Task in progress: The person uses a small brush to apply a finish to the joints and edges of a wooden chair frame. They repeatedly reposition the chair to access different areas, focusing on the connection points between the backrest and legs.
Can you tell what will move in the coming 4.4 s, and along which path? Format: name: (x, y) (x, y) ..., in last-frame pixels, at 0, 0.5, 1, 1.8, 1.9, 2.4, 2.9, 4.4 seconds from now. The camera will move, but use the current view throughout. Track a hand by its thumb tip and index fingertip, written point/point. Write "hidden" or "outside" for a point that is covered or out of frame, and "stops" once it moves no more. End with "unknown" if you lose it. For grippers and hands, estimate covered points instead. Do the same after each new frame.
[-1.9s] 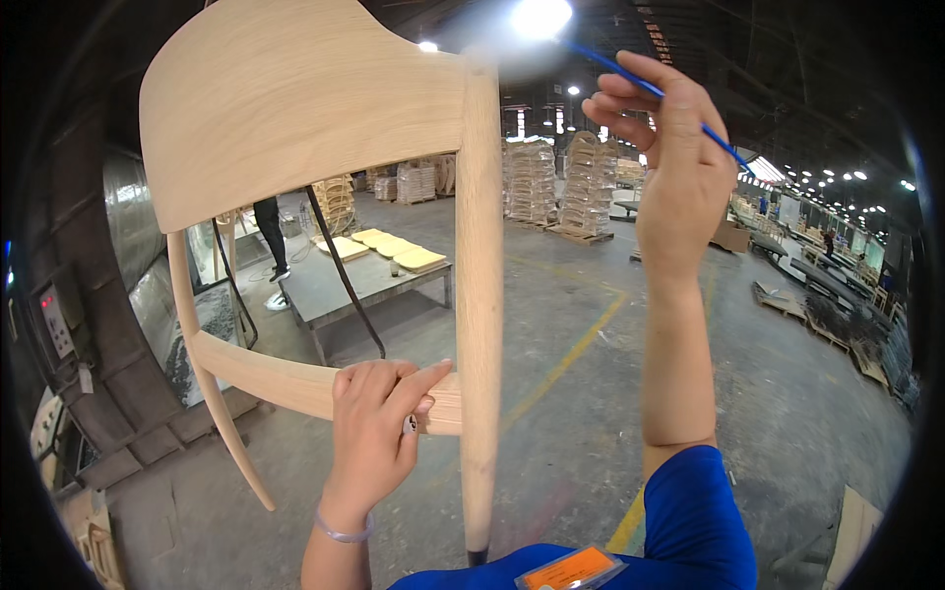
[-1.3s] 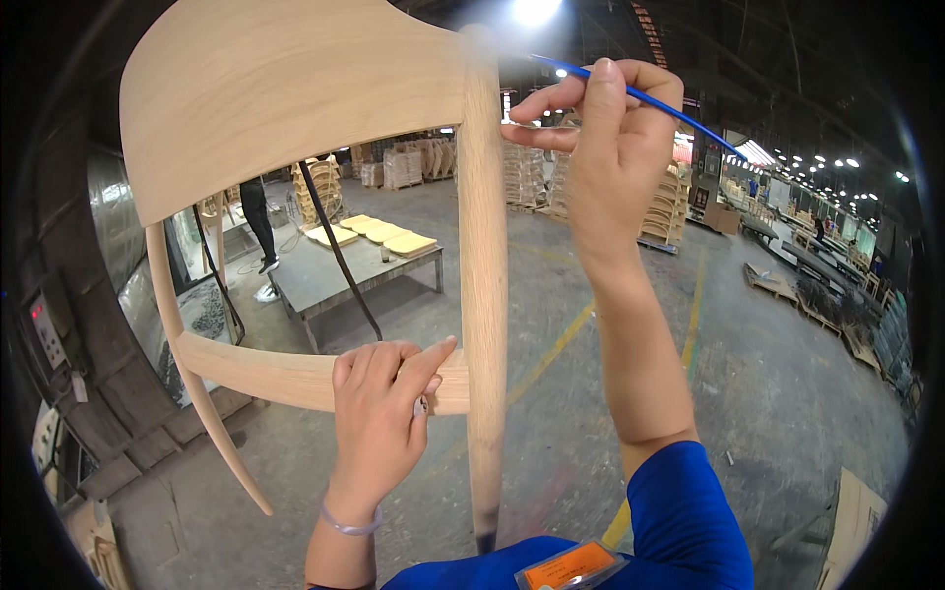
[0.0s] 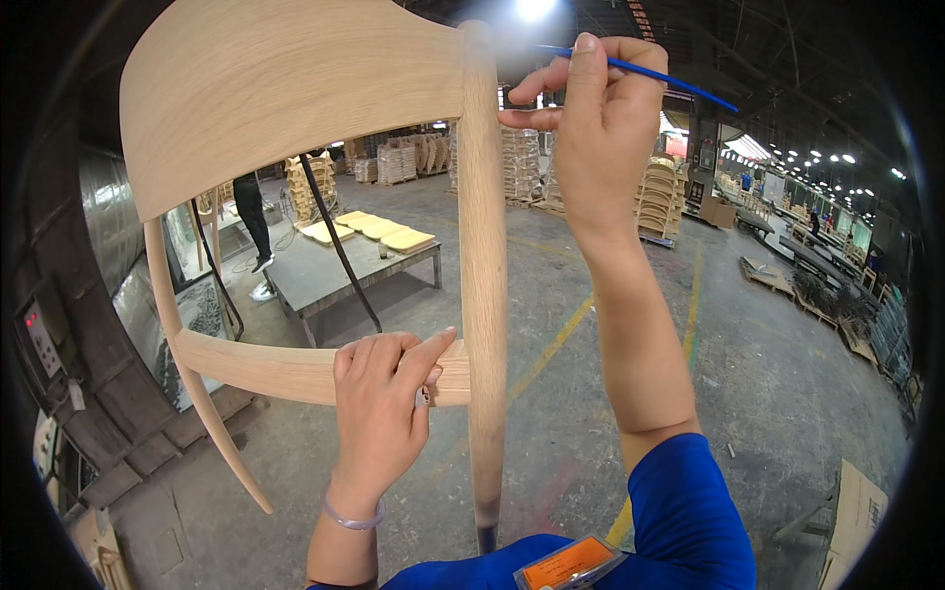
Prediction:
small blue-handled paintbrush: (625, 65) (626, 62) (611, 55) (584, 55) (578, 54) (550, 60) (354, 290) (353, 86)
light wooden chair back frame: (310, 145) (319, 140) (310, 139) (298, 139) (296, 140) (274, 144) (268, 153) (244, 168)
small slim grey tool: (422, 395) (430, 395) (423, 390) (405, 376) (404, 375) (370, 361) (353, 333) hidden
left hand: (420, 369)/(443, 337) (427, 371)/(453, 336) (419, 365)/(445, 331) (406, 348)/(426, 322) (407, 349)/(426, 318) (376, 337)/(392, 309) (333, 264)/(353, 238) (351, 253)/(335, 259)
right hand: (580, 38)/(579, 51) (587, 38)/(584, 49) (564, 35)/(570, 43) (533, 34)/(542, 44) (531, 36)/(539, 45) (506, 40)/(501, 51) (352, 296)/(348, 283) (352, 91)/(336, 89)

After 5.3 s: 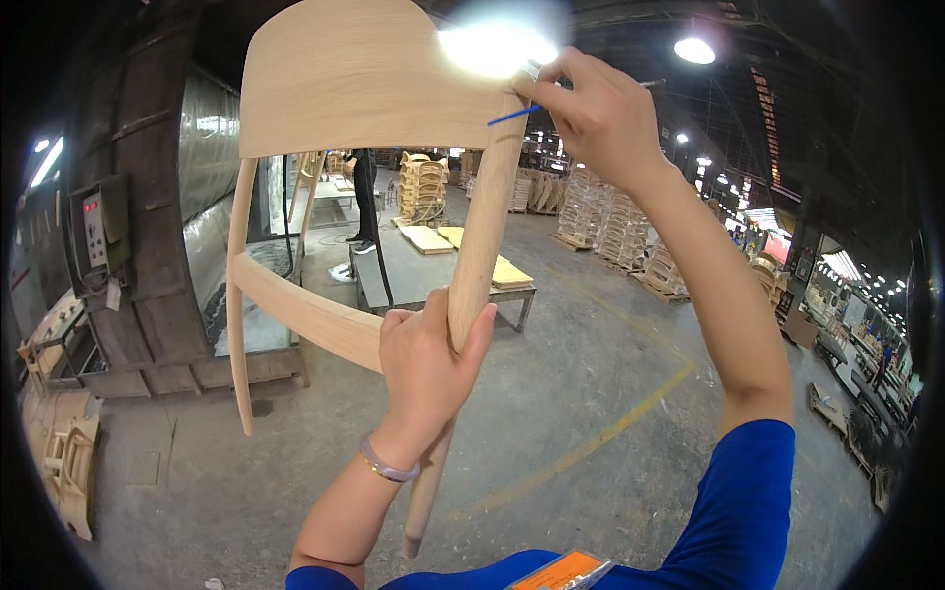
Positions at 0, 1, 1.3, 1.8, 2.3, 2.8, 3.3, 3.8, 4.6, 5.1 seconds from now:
small blue-handled paintbrush: (554, 103) (547, 108) (538, 98) (560, 404) outside hidden hidden hidden hidden hidden
left hand: (492, 312)/(459, 311) (487, 293)/(458, 296) (480, 290)/(451, 293) (447, 279)/(419, 271) outside unknown
right hand: (554, 109)/(519, 95) (540, 110)/(510, 98) (532, 100)/(501, 88) (540, 406)/(526, 395) outside unknown

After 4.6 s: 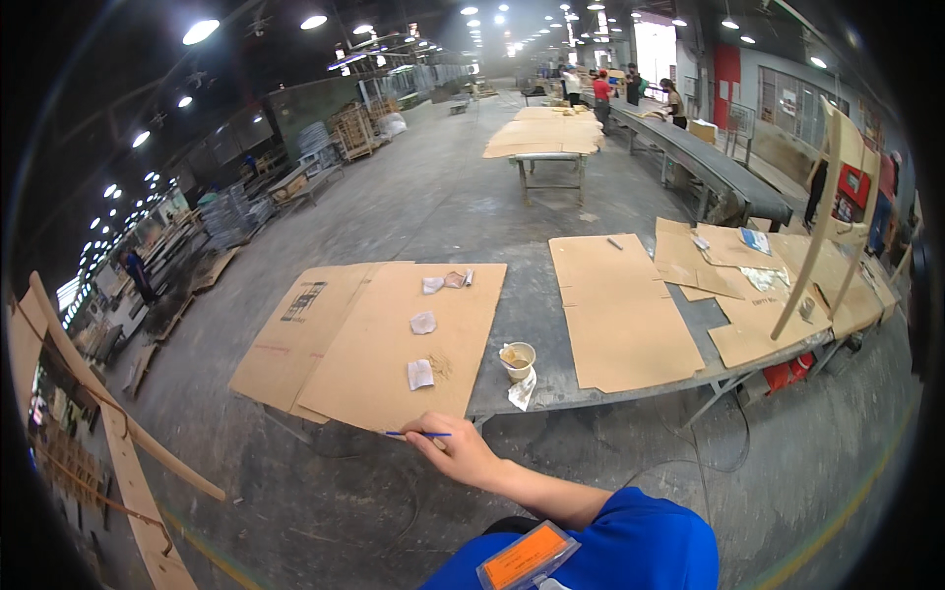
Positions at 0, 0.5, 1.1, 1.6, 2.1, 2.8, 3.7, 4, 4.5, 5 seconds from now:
small blue-handled paintbrush: (428, 434) (254, 397) (55, 379) (199, 50) (175, 62) (68, 128) hidden hidden hidden hidden
light wooden chair back frame: (66, 413) hidden hidden (64, 307) (61, 308) (49, 362) (54, 367) (48, 365) (42, 375) (38, 385)
small slim grey tool: outside outside outside (317, 492) (337, 473) (263, 521) (265, 515) (257, 508) (254, 519) (253, 530)
left hand: outside outside outside (332, 461)/(308, 436) (356, 450)/(336, 419) (267, 509)/(262, 443) (267, 504)/(260, 440) (256, 495)/(253, 434) (254, 505)/(246, 443) (253, 515)/(241, 454)
right hand: (413, 438)/(409, 430) (321, 382)/(291, 378) (208, 469)/(136, 406) (251, 36)/(229, 17) (167, 51)/(171, 41) unknown

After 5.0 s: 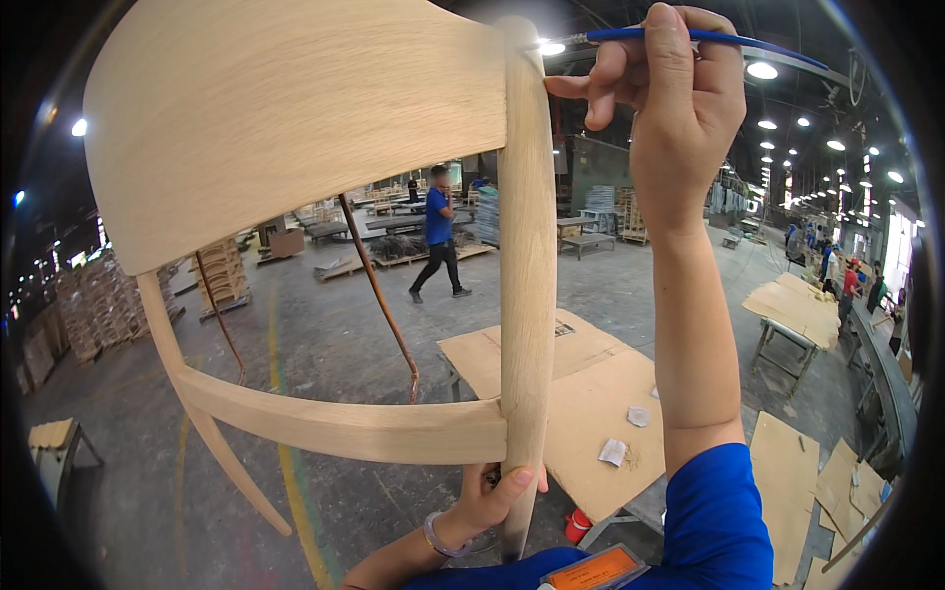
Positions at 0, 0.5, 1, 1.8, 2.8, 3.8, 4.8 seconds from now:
small blue-handled paintbrush: (670, 32) (664, 23) (659, 17) (638, 21) (584, 48) (594, 67) (587, 64)
light wooden chair back frame: (328, 189) (316, 188) (304, 188) (285, 193) (257, 205) (246, 212) (230, 212)
small slim grey tool: (492, 476) (489, 478) (486, 478) (478, 479) (457, 467) (467, 463) (463, 463)
left hand: (529, 467)/(535, 414) (524, 471)/(531, 415) (521, 470)/(528, 413) (513, 470)/(518, 413) (489, 457)/(489, 407) (498, 449)/(486, 404) (493, 447)/(482, 403)
right hand: (670, 13)/(657, 22) (664, 7)/(651, 16) outside/(639, 9) (638, 2)/(618, 9) (599, 33)/(574, 38) (598, 56)/(579, 51) (586, 48)/(564, 49)

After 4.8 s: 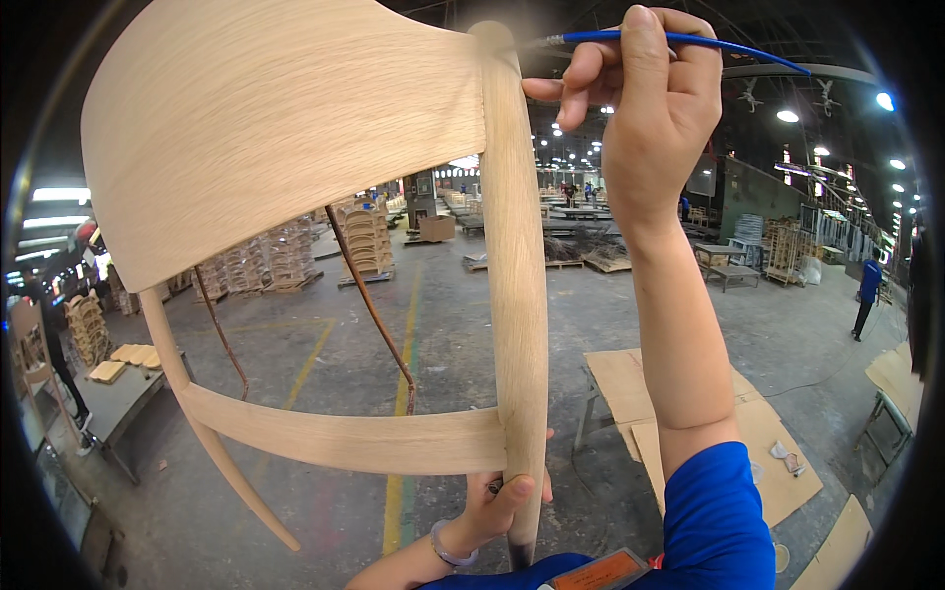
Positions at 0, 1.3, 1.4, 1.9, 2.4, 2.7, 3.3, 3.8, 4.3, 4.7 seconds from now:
small blue-handled paintbrush: (656, 37) (650, 41) (646, 40) (632, 31) (635, 34) (627, 38) (615, 67) (543, 98) (523, 97) (524, 84)
light wooden chair back frame: (316, 201) (313, 195) (312, 195) (299, 194) (295, 192) (293, 194) (288, 215) (263, 227) (240, 227) (238, 213)
small slim grey tool: (496, 484) (501, 477) (501, 475) (498, 478) (499, 480) (498, 478) (497, 472) (456, 439) (445, 436) (453, 428)
left hand: (525, 479)/(544, 429) (532, 469)/(542, 419) (531, 466)/(541, 416) (535, 458)/(538, 413) (533, 470)/(538, 417) (533, 466)/(536, 415) (530, 455)/(525, 414) (482, 423)/(480, 393) (466, 418)/(457, 388) (473, 401)/(455, 379)
right hand: (645, 15)/(625, 22) (642, 23)/(618, 26) (636, 20)/(618, 27) (622, 13)/(606, 23) (623, 11)/(606, 20) (613, 13)/(600, 26) (619, 53)/(595, 54) (544, 85)/(528, 87) (524, 87)/(505, 86) (515, 75)/(497, 74)

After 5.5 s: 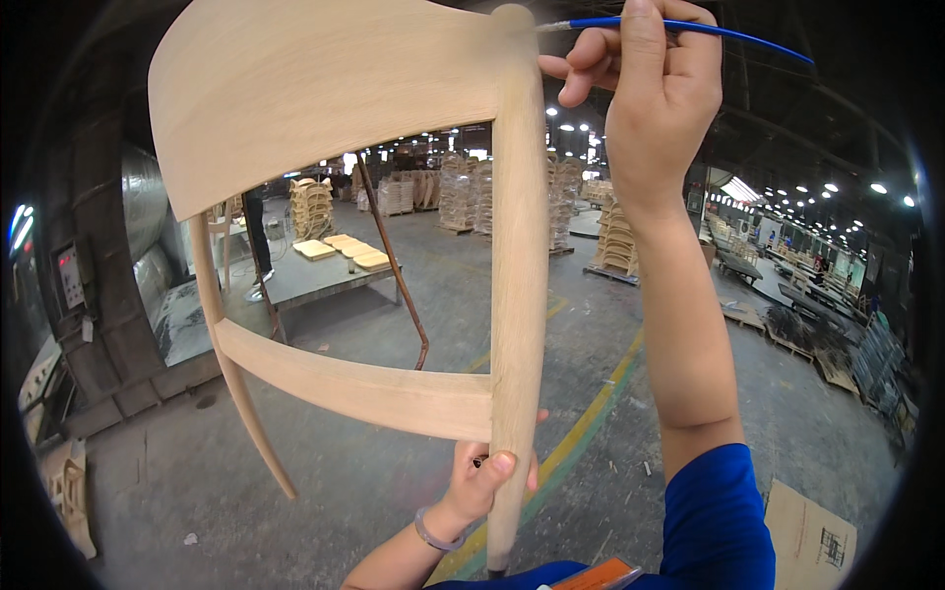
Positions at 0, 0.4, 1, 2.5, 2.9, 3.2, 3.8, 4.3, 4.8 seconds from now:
small blue-handled paintbrush: (659, 24) (662, 35) (674, 33) (674, 45) (673, 50) (715, 159) outside hidden hidden
light wooden chair back frame: (343, 147) (347, 159) (355, 163) (353, 164) (348, 162) (345, 166) (367, 276) hidden hidden
left hand: (507, 452)/(537, 414) (511, 453)/(538, 415) (510, 466)/(538, 426) (509, 465)/(537, 423) (508, 464)/(536, 420) (495, 454)/(521, 424) (418, 420)/(419, 419) (370, 427)/(361, 413) (356, 457)/(352, 440)
right hand: outside/(630, 7) (648, 14)/(636, 23) (660, 9)/(649, 20) (662, 27)/(651, 28) (657, 29)/(647, 32) (722, 166)/(709, 156) outside unknown

